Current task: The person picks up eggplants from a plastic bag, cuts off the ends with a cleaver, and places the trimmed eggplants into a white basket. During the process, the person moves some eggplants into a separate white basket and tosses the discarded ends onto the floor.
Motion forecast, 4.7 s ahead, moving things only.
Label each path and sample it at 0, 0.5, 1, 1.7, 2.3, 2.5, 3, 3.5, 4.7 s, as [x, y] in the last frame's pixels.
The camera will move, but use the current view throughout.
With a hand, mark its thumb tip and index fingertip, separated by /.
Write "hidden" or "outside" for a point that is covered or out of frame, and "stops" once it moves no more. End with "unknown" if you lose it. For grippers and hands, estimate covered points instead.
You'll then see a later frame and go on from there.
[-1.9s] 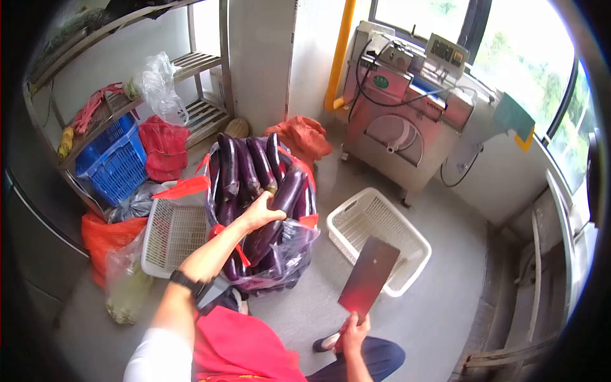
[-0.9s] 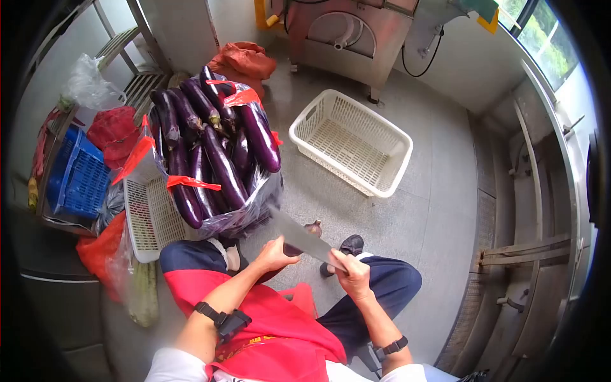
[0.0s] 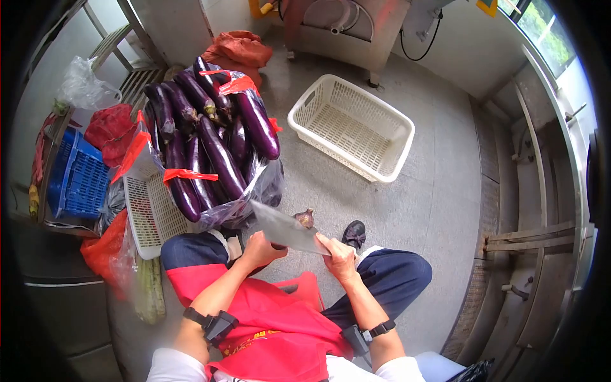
steel cleaver: [288, 231] [339, 193] [327, 190] [315, 194] [359, 181] [349, 195] [282, 229] [318, 202] [325, 193]
dark purple eggplant: [281, 243] [270, 229] [115, 191] [156, 215] stops
dark purple eggplant: [221, 159] [221, 159] [221, 159] [224, 159] [290, 229] [284, 238] [272, 249] [259, 221] [167, 213]
left hand: [285, 251]/[283, 236] [277, 222]/[272, 202] [111, 182]/[97, 176] [220, 147]/[198, 139] [288, 249]/[290, 213] [296, 240]/[289, 219] [285, 250]/[283, 236] [259, 233]/[255, 207] [178, 174]/[165, 140]
right hand: [325, 248]/[320, 235] [336, 234]/[336, 232] [324, 226]/[324, 230] [318, 230]/[318, 235] [346, 223]/[344, 226] [346, 232]/[346, 231] [322, 249]/[315, 235] [328, 236]/[329, 233] [324, 229]/[323, 232]

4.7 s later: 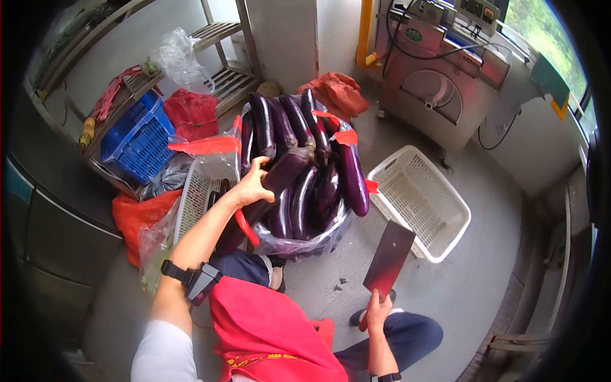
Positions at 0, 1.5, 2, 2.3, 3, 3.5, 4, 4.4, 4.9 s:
steel cleaver: [389, 260] [350, 283] [390, 260] [397, 257] [391, 253] [400, 255] [433, 263] [361, 273] [351, 273]
dark purple eggplant: [266, 194] [324, 298] [304, 246] [163, 190] [221, 207] stops
dark purple eggplant: [282, 212] [282, 212] [282, 212] [282, 212] [282, 197] [318, 206] [374, 271] [335, 294] [326, 294]
left hand: [273, 199]/[267, 161] [344, 297]/[349, 285] [301, 249]/[304, 220] [152, 177]/[146, 162] [290, 195]/[272, 178] [309, 230]/[305, 194] [372, 288]/[387, 252] [352, 295]/[354, 284] [340, 295]/[343, 283]
right hand: [376, 290]/[373, 291] [377, 305]/[378, 294] [384, 293]/[384, 291] [384, 289]/[382, 291] [380, 285]/[377, 289] [386, 288]/[383, 289] [407, 294]/[405, 296] [384, 306]/[386, 293] [376, 305]/[378, 291]

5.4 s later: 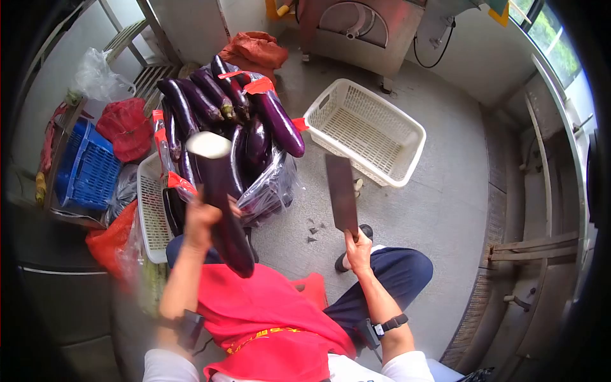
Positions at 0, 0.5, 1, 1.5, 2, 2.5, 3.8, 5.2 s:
steel cleaver: [342, 195] [364, 193] [351, 188] [361, 186] [370, 191] [306, 216] [347, 190] [361, 183]
dark purple eggplant: [221, 202] [151, 216] [159, 220] [159, 220] [159, 220] [159, 220] hidden hidden
dark purple eggplant: [239, 160] [239, 160] [237, 163] [209, 130] [287, 229] [274, 253] [164, 220] [164, 220]
bright purple eggplant: [280, 123] [280, 123] [280, 123] [280, 123] [280, 123] [280, 123] [280, 123] [284, 217]
left hand: [221, 213]/[225, 193] [132, 229]/[139, 226] [241, 160]/[221, 155] [211, 159]/[192, 139] [296, 216]/[295, 203] [294, 245]/[296, 233] [204, 139]/[200, 131] [285, 231]/[285, 193]
right hand: [346, 233]/[347, 229] [357, 224]/[356, 230] [346, 224]/[345, 230] [353, 224]/[352, 229] [363, 232]/[362, 229] [342, 247]/[340, 232] [344, 224]/[343, 230] [355, 224]/[354, 222]

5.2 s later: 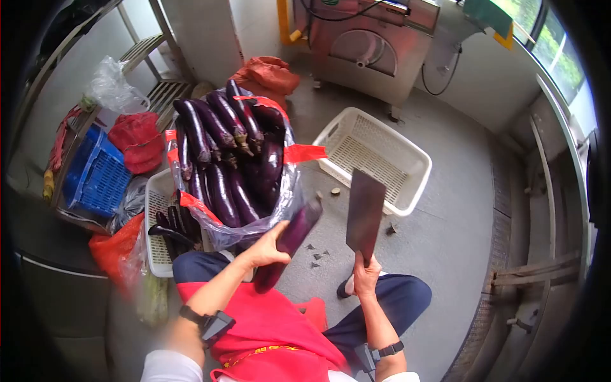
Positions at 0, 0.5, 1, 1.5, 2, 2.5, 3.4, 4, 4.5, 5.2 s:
steel cleaver: [365, 214] [302, 249] [328, 233] [335, 221] [350, 219] [343, 220] [359, 216] [303, 245] [328, 235] [350, 221]
bright purple eggplant: [289, 244] [286, 269] [282, 263] [272, 256] [117, 226] hidden hidden hidden hidden hidden
dark purple eggplant: [193, 130] [193, 130] [193, 130] [193, 130] [193, 130] [191, 124] [213, 175] [279, 283] [277, 273] [147, 225]
left hand: [290, 256]/[291, 221] [300, 274]/[295, 255] [291, 269]/[290, 245] [284, 258]/[277, 234] [97, 216]/[94, 222] [205, 143]/[199, 127] [160, 142]/[200, 131] [311, 263]/[309, 257] [302, 264]/[305, 252] [146, 189]/[131, 173]
right hand: [357, 253]/[357, 251] [338, 277]/[335, 260] [346, 263]/[345, 257] [340, 258]/[340, 264] [348, 254]/[346, 258] [342, 253]/[342, 256] [352, 253]/[350, 257] [339, 275]/[336, 262] [344, 266]/[344, 260] [348, 257]/[345, 259]

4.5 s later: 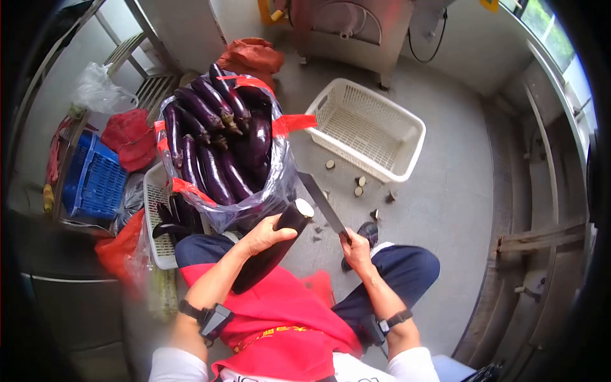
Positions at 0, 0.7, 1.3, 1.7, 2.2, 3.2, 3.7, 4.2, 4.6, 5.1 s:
steel cleaver: [323, 204] [344, 188] [334, 184] [337, 183] [350, 182] [320, 211] [341, 192] [332, 191] [335, 189] [356, 180]
dark purple eggplant: [273, 246] [144, 216] hidden hidden hidden hidden hidden hidden hidden hidden
dark purple eggplant: [174, 136] [174, 136] [174, 130] [206, 153] [171, 121] [293, 236] [120, 192] [163, 207] hidden hidden
dark purple eggplant: [259, 145] [259, 145] [259, 145] [259, 145] [259, 145] [259, 145] [259, 145] [259, 145] [245, 157] [292, 227]
left hand: [296, 233]/[300, 222] [140, 180]/[124, 167] [184, 139]/[181, 128] [217, 157]/[224, 151] [168, 123]/[166, 93] [299, 247]/[297, 230] [106, 193]/[98, 171] [253, 127]/[241, 125] [238, 152]/[246, 146] [284, 238]/[295, 220]
right hand: [342, 235]/[341, 229] [345, 225]/[342, 227] [336, 218]/[334, 221] [339, 220]/[337, 222] [347, 221]/[345, 222] [341, 238]/[340, 231] [345, 229]/[343, 227] [337, 225]/[337, 227] [340, 224]/[339, 227] [349, 220]/[348, 221]

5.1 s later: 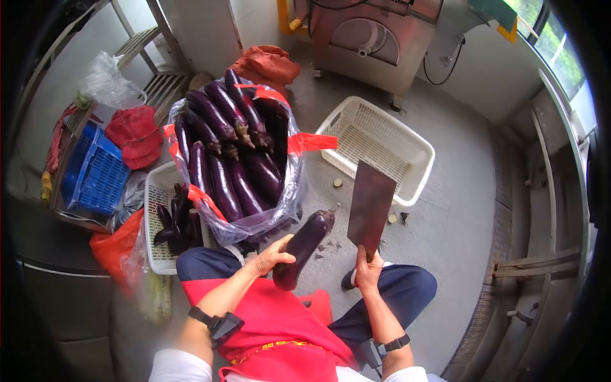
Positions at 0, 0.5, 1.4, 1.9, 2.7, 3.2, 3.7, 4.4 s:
steel cleaver: [370, 207] [314, 244] [350, 214] [307, 248] [341, 234] [351, 220] [342, 217] [344, 212]
dark purple eggplant: [303, 249] [301, 261] [268, 240] [277, 240] [278, 234] [230, 229] [164, 216] hidden
dark purple eggplant: [201, 131] [201, 131] [201, 131] [201, 131] [201, 131] [201, 131] [201, 131] [205, 116]
left hand: [296, 261]/[306, 243] [305, 265]/[309, 253] [277, 262]/[283, 229] [300, 251]/[298, 242] [292, 257]/[305, 232] [247, 241]/[229, 214] [158, 168]/[155, 141] [204, 125]/[206, 105]
right hand: [360, 246]/[359, 247] [350, 272]/[347, 258] [349, 253]/[348, 250] [347, 267]/[342, 255] [356, 264]/[356, 256] [357, 258]/[357, 255] [347, 253]/[345, 256] [348, 246]/[347, 244]

